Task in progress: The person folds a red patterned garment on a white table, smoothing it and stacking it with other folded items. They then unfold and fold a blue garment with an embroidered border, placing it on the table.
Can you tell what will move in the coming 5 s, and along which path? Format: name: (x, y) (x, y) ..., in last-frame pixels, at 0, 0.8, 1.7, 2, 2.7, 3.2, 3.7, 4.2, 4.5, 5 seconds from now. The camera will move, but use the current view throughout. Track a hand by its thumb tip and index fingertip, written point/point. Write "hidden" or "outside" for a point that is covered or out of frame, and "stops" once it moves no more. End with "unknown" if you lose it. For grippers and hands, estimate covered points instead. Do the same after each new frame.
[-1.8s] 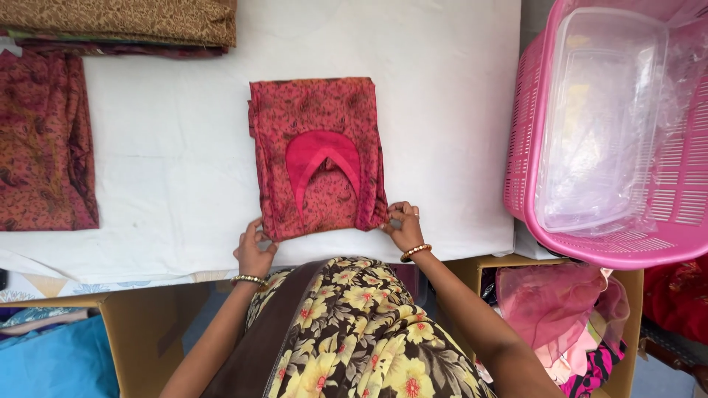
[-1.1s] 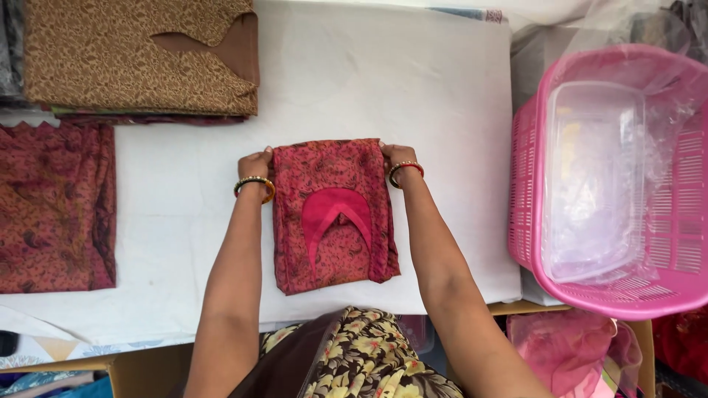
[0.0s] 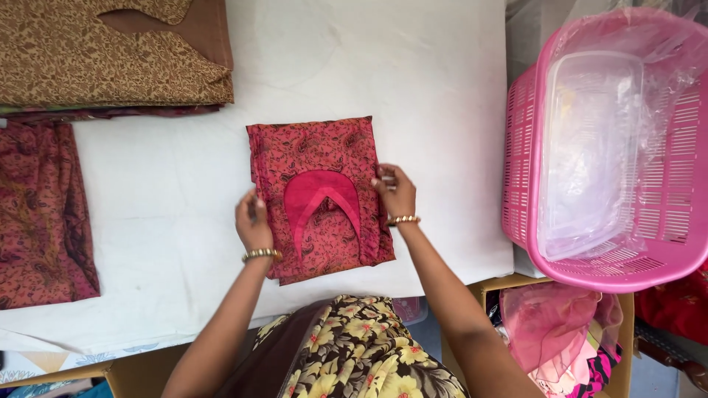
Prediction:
left hand: (256, 199)/(253, 190) (266, 223)/(262, 213) (250, 136)/(255, 153) (249, 130)/(251, 144) (292, 251)/(272, 239) (282, 253)/(268, 236) (260, 227)/(258, 219) (266, 155)/(250, 145) (266, 155)/(261, 144) (263, 149)/(252, 146)
right hand: (372, 181)/(378, 168) (384, 197)/(383, 201) (372, 126)/(372, 148) (365, 119)/(368, 130) (375, 237)/(386, 234) (385, 230)/(385, 226) (396, 211)/(399, 206) (365, 150)/(371, 141) (359, 147)/(365, 133) (362, 150)/(371, 143)

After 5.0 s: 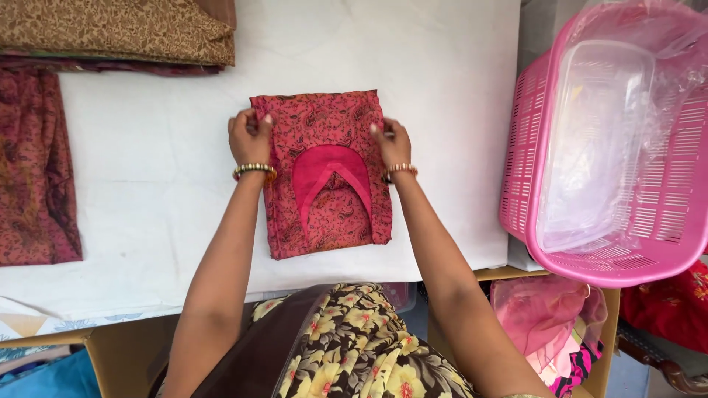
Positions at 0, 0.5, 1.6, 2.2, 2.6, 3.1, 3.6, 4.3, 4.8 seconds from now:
red patterned garment with pink neckline: (324, 172) (325, 167) (320, 174) (326, 169) (321, 167) (329, 173) (336, 183) (335, 190) (333, 198)
left hand: (269, 116)/(258, 113) (259, 133)/(242, 121) (278, 241)/(265, 234) (278, 248)/(274, 235) (273, 250)/(268, 232) (268, 248)/(269, 244) (283, 262)/(282, 258) (277, 267)/(278, 262) (263, 213)/(263, 210)
right hand: (371, 127)/(381, 120) (378, 136)/(385, 131) (379, 227)/(391, 215) (389, 227)/(390, 214) (381, 231)/(383, 217) (394, 230)/(396, 229) (397, 240)/(391, 234) (406, 242)/(400, 235) (410, 200)/(409, 194)

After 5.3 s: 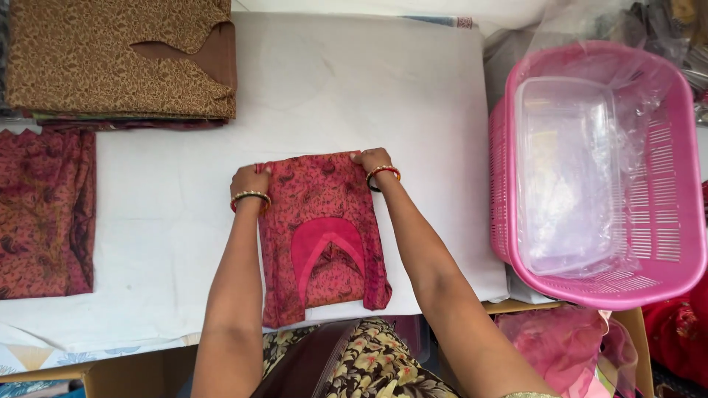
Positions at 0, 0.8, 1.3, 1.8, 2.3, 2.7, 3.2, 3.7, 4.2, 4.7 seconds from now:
red patterned garment with pink neckline: (320, 234) (324, 147) (324, 149) (322, 150) (320, 153) (328, 144) (333, 140) (323, 157) (322, 150) (328, 155)
left hand: (270, 167)/(264, 176) (284, 109)/(268, 99) (277, 185)/(267, 171) (279, 184)/(267, 168) (280, 188)/(268, 181) (293, 132)/(295, 133) (306, 67)/(303, 72) (281, 206)/(274, 197) (295, 204)/(301, 186) (311, 198)/(319, 183)
right hand: (351, 156)/(361, 165) (385, 116)/(388, 106) (379, 178)/(380, 183) (374, 188)/(372, 189) (371, 195)/(374, 201) (378, 148)/(374, 151) (393, 88)/(388, 92) (372, 208)/(374, 211) (364, 202)/(364, 185) (339, 210)/(326, 185)

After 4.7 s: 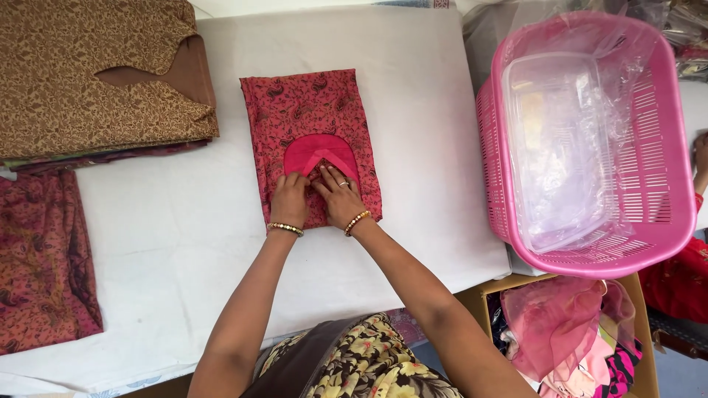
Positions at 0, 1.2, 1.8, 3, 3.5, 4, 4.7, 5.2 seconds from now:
left hand: (301, 198)/(307, 182) (264, 111)/(263, 88) (286, 95)/(265, 63) (249, 205)/(244, 194) (256, 208)/(264, 197) (263, 175)/(241, 163) (266, 225)/(259, 209) (277, 237)/(259, 215)
right hand: (331, 206)/(315, 182) (338, 110)/(340, 89) (309, 99)/(317, 67) (279, 224)/(269, 217) (274, 219)/(271, 213) (277, 227)/(275, 221) (284, 222)/(280, 213) (272, 203)/(282, 186)

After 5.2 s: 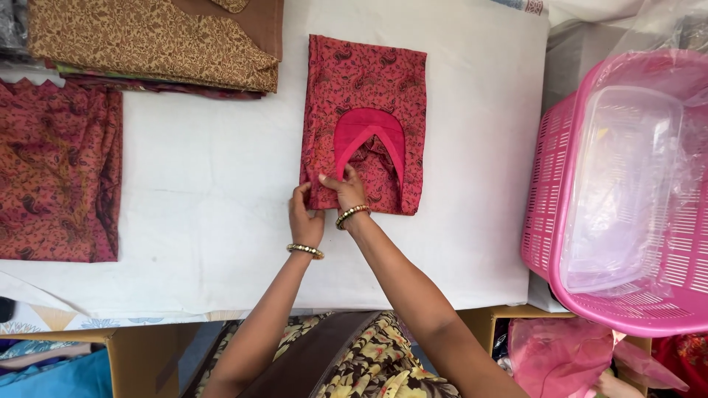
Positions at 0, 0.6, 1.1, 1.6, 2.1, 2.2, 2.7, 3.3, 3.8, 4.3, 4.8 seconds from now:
left hand: (318, 210)/(308, 183) (325, 163)/(310, 154) (318, 164)/(312, 159) (319, 131)/(310, 112) (311, 158)/(312, 131) (335, 169)/(345, 150) (365, 183)/(362, 148) (372, 175)/(373, 139) (371, 172)/(371, 138) (382, 182)/(387, 148) (368, 108)/(365, 88)
right hand: (322, 175)/(334, 160) (324, 190)/(336, 164) (344, 179)/(341, 178) (334, 192)/(337, 181) (336, 195)/(337, 183) (342, 193)/(344, 183) (393, 194)/(415, 168) (380, 171)/(399, 140) (381, 168)/(398, 138) (431, 89)/(434, 89) (435, 52)/(437, 60)

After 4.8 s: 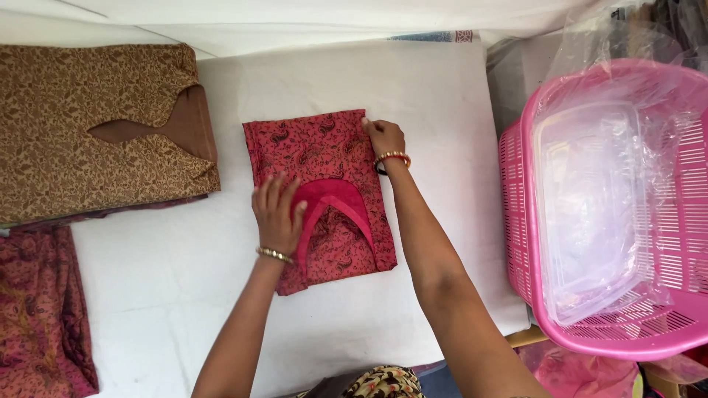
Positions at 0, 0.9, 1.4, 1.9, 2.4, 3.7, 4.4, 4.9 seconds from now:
red patterned garment with pink neckline: (320, 199) (318, 197) (319, 196) (324, 201) (322, 209) (322, 198) (323, 217) (298, 293)
left hand: (305, 202)/(298, 181) (296, 177)/(283, 154) (298, 179)/(283, 153) (308, 201)/(290, 171) (293, 269)/(267, 245) (283, 259)/(256, 239) (282, 249)/(260, 234) (259, 336)/(255, 298)
right hand: (364, 119)/(369, 123) (353, 115)/(355, 120) (378, 129)/(384, 122) (376, 223)/(390, 205) (375, 178)/(393, 157) (381, 235)/(391, 222) (373, 240)/(369, 233) (367, 282)/(357, 263)

